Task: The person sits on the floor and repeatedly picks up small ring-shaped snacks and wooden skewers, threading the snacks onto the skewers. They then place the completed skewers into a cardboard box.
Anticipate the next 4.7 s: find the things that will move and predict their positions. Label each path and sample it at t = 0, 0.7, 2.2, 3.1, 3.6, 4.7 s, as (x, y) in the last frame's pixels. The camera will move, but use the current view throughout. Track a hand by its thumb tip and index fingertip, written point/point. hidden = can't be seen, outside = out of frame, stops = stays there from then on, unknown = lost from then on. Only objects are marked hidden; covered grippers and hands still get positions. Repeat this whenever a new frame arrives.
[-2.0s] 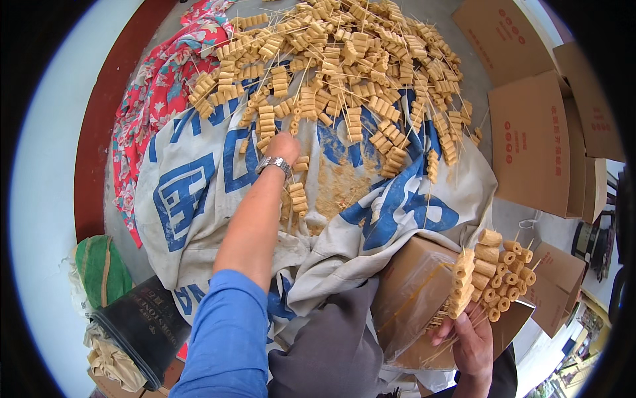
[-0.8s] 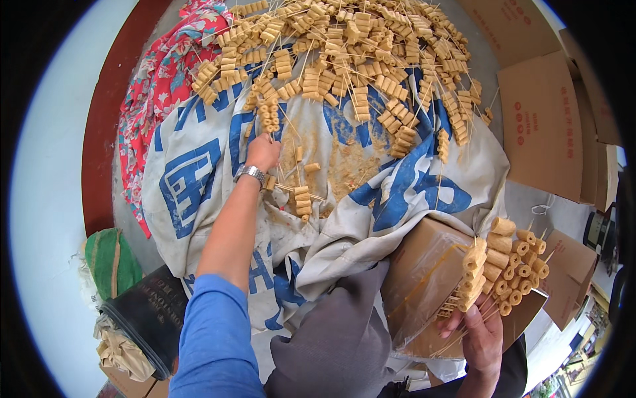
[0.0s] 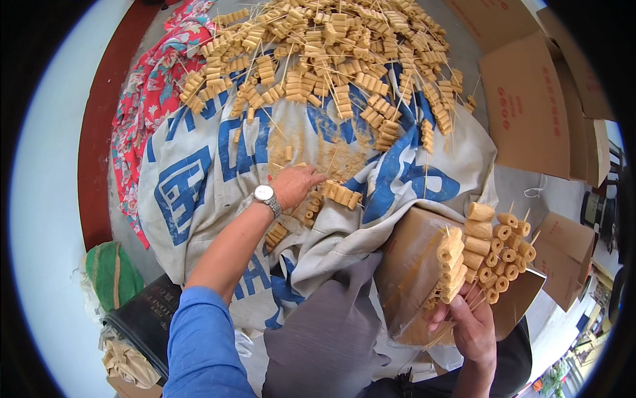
large bunch of ring-snack skewers: (485, 254) (499, 289) outside outside (472, 390) (462, 284)
small bunch of ring-snack skewers: (341, 195) (356, 210) hidden hidden hidden hidden
left hand: (308, 184)/(322, 178) (285, 195)/(281, 171) outside/(484, 373) outside/(488, 353) outside/(473, 356) (449, 310)/(461, 263)
right hand: (456, 295)/(438, 296) (469, 329)/(453, 332) outside outside/(509, 396) outside/(492, 390) (510, 376)/(522, 352)

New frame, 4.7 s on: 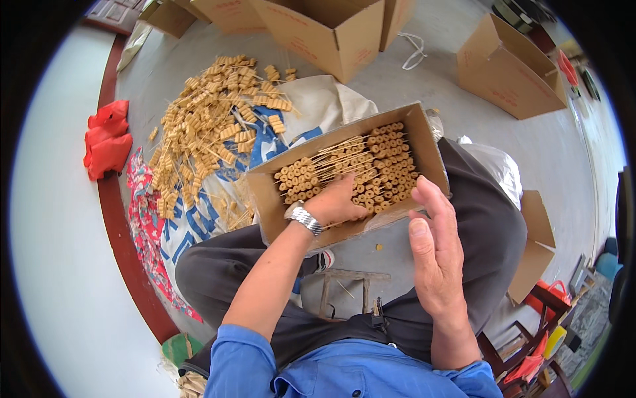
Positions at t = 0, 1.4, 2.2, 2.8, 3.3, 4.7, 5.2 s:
small bunch of ring-snack skewers: hidden (268, 201) (260, 190) (275, 184) (280, 197) (201, 136) (195, 113)
left hand: (367, 215)/(353, 173) (248, 233)/(242, 225) (248, 219)/(248, 221) (248, 209)/(253, 203) (251, 214)/(254, 208) (208, 220)/(217, 211) (262, 251)/(254, 247)
right hand: (413, 225)/(422, 185) (333, 218)/(334, 213) (324, 242)/(324, 233) (327, 243)/(329, 232) (323, 245)/(324, 236) (185, 190)/(197, 195) (179, 170)/(189, 175)

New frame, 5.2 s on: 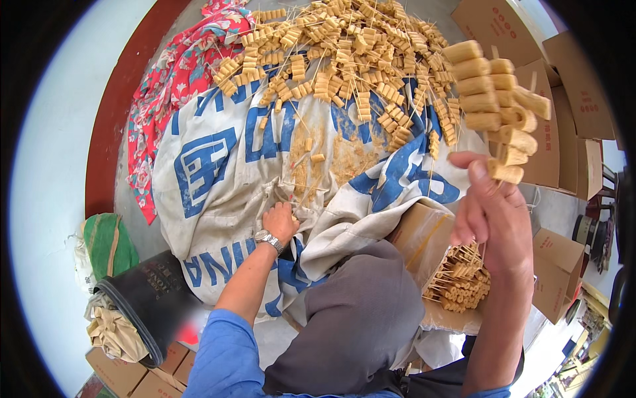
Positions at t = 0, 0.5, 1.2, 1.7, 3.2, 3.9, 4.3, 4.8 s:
small bunch of ring-snack skewers: (495, 109) (372, 98) (517, 174) (524, 226) (477, 357) (468, 363) (454, 371) (440, 377)
bare wooden skewer: (301, 120) (299, 119) (297, 118) (310, 130) hidden hidden hidden hidden
left hand: (295, 221)/(289, 209) (349, 137)/(366, 119) (302, 126)/(295, 133) (304, 139)/(303, 144) (450, 390)/(467, 354) (451, 372)/(467, 342) (448, 387)/(473, 347) (441, 395)/(467, 349)
right hand: (477, 164)/(449, 162) (416, 136)/(419, 134) (517, 225)/(500, 233) (510, 272)/(494, 273) (442, 394)/(427, 386) (440, 396)/(427, 376) (432, 394)/(415, 377) outside/(390, 390)

